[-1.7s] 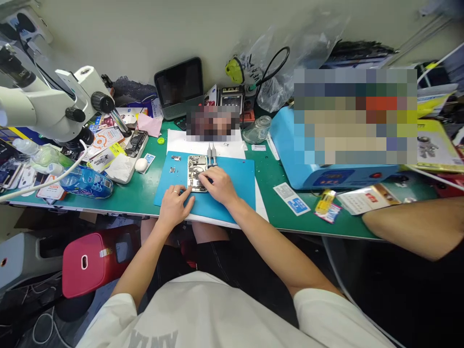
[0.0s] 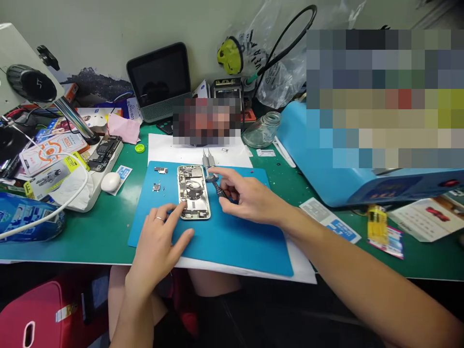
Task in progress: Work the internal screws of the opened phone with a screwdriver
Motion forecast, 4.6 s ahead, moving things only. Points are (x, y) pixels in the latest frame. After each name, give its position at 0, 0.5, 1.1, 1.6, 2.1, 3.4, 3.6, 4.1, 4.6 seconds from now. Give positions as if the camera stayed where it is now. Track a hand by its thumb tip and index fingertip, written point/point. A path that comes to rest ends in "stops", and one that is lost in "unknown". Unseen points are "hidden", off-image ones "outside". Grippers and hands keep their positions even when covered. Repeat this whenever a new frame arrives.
dark-handled precision screwdriver: (218, 189) (226, 173) (226, 176) (215, 184) (203, 199) (195, 211) stops
left hand: (191, 230)/(187, 202) (189, 227)/(187, 204) (187, 225)/(186, 205) (187, 230)/(188, 215) (192, 235)/(190, 223) (177, 225)/(178, 231) (178, 224)/(176, 223) (181, 224)/(181, 211) (179, 219)/(182, 215)
right hand: (222, 198)/(206, 174) (224, 178)/(228, 151) (222, 183)/(230, 159) (212, 190)/(224, 173) (203, 205)/(205, 198) (201, 216)/(189, 205) (201, 217)/(188, 211) (203, 218)/(192, 211) (206, 217)/(201, 204)

